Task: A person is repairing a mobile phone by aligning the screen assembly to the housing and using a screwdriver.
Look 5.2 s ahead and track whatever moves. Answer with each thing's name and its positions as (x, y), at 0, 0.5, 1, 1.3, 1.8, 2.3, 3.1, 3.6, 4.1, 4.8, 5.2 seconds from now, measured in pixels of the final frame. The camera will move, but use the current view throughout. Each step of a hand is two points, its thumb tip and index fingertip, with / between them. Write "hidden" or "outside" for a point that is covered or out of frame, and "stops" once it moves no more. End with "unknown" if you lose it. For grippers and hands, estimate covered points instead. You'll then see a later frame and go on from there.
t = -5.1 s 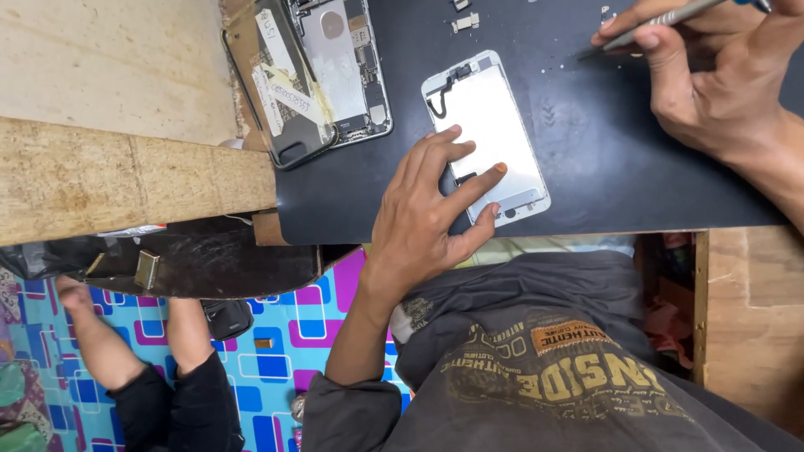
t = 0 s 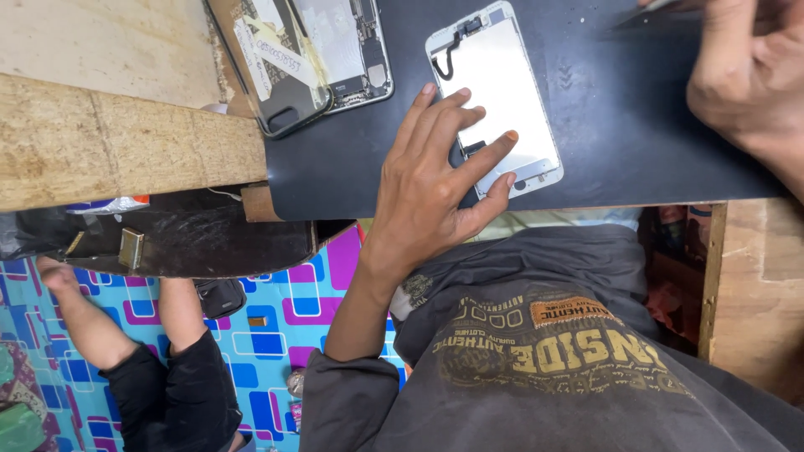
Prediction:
silver precision screwdriver with blue cap: hidden hidden hidden (633, 43) (622, 57) (623, 58) (619, 59) (642, 37) outside (640, 24) (627, 36)
left hand: (513, 170)/(513, 137) (516, 168)/(517, 137) (523, 149)/(509, 139) (522, 139)/(506, 140) (520, 126)/(508, 121) (515, 126)/(512, 121) (515, 126)/(509, 119) (522, 131)/(509, 116) (526, 135)/(516, 115) (537, 173)/(515, 114) (538, 201)/(511, 126)

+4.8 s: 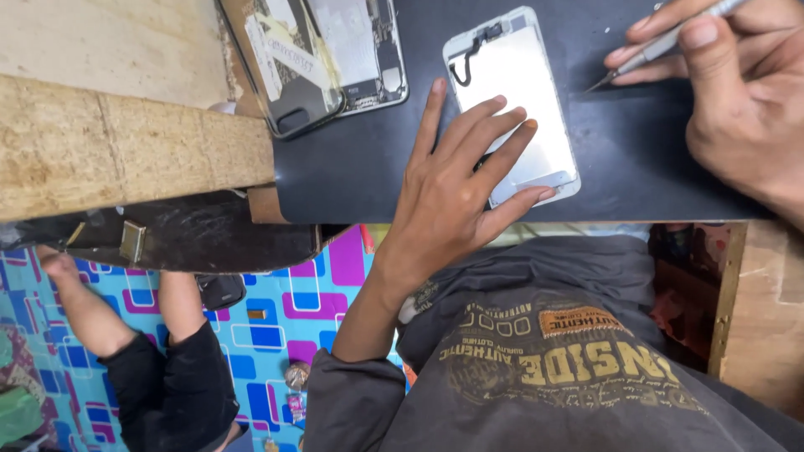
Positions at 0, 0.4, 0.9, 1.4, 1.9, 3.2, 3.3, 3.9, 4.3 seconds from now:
silver precision screwdriver with blue cap: (672, 38) (654, 47) (651, 41) (623, 63) (694, 117) (639, 162) stops
left hand: (556, 186)/(537, 125) (557, 215)/(532, 137) (528, 189)/(571, 111) (551, 178)/(560, 172) (561, 207)/(562, 178) (567, 215)/(562, 176) stops
right hand: (693, 6)/(642, 34) outside/(650, 31) (763, 6)/(684, 47) (708, 102)/(682, 69) (679, 126)/(705, 113) (634, 164)/(629, 155) stops

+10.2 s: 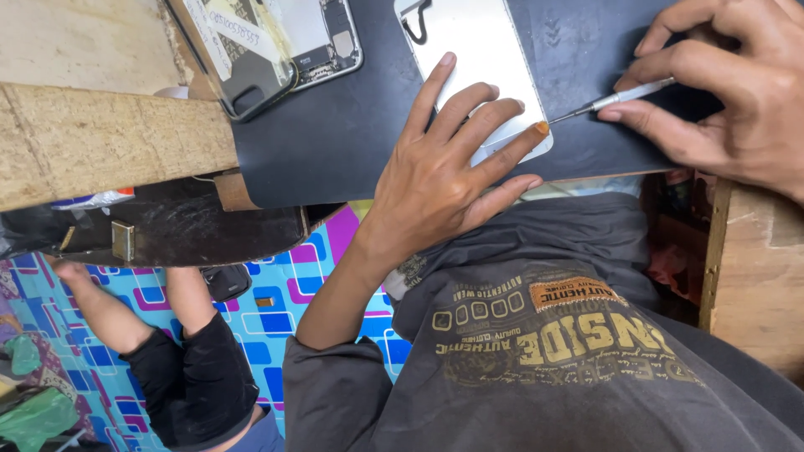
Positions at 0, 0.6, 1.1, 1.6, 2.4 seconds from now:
right hand: (602, 112)/(624, 74) (635, 111)/(663, 23) unknown

